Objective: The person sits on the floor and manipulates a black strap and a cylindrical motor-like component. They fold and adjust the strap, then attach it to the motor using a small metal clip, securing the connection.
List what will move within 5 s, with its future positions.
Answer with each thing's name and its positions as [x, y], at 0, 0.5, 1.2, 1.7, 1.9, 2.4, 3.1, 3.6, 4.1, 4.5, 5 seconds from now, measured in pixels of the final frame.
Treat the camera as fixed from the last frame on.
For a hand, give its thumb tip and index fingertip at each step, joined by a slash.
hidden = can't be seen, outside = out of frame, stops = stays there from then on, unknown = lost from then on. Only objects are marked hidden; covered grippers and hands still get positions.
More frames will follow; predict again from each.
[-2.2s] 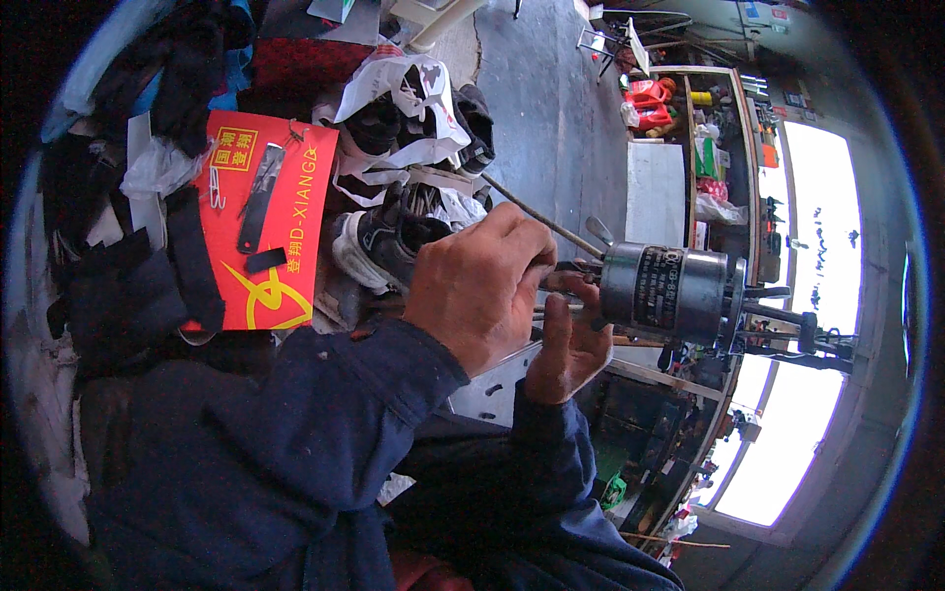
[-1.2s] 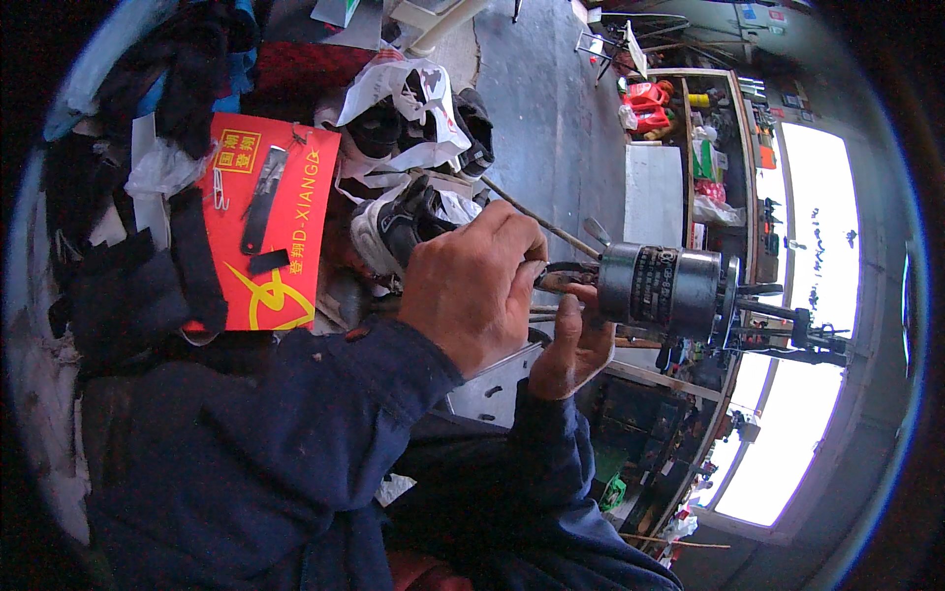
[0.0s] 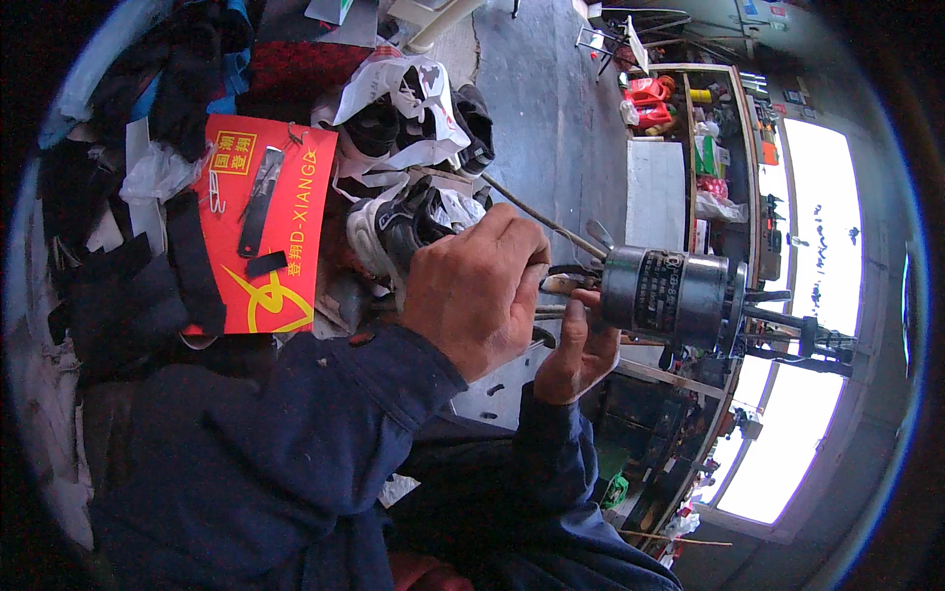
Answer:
black and white sneaker: [405, 229] [408, 227] [402, 231] [396, 245] [394, 246] [395, 247] [394, 250] [390, 255] stops

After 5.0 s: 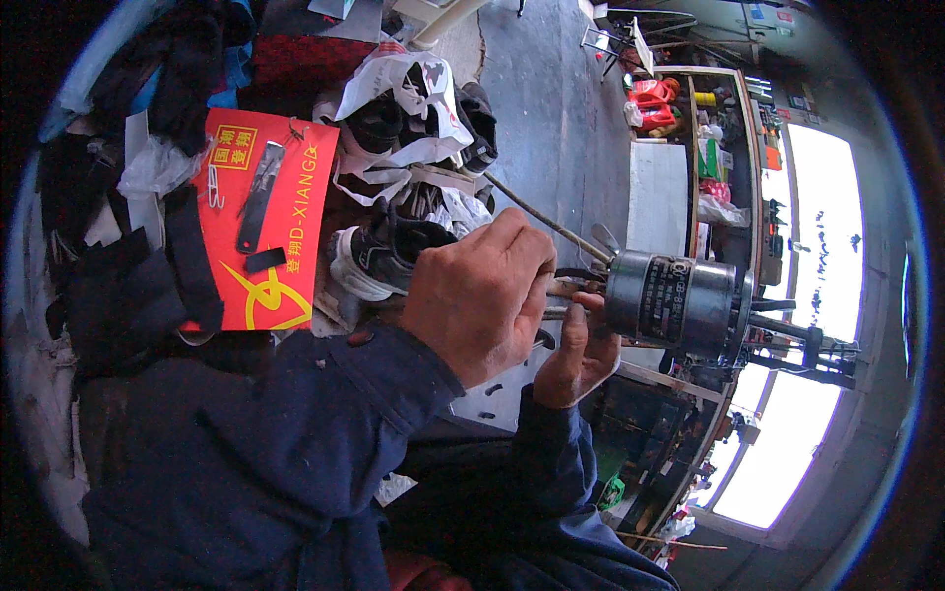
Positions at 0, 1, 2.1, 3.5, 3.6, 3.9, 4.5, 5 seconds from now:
right hand: [575, 312]/[583, 295] [571, 340]/[605, 321] [567, 336]/[598, 315] [570, 335]/[586, 320] stops

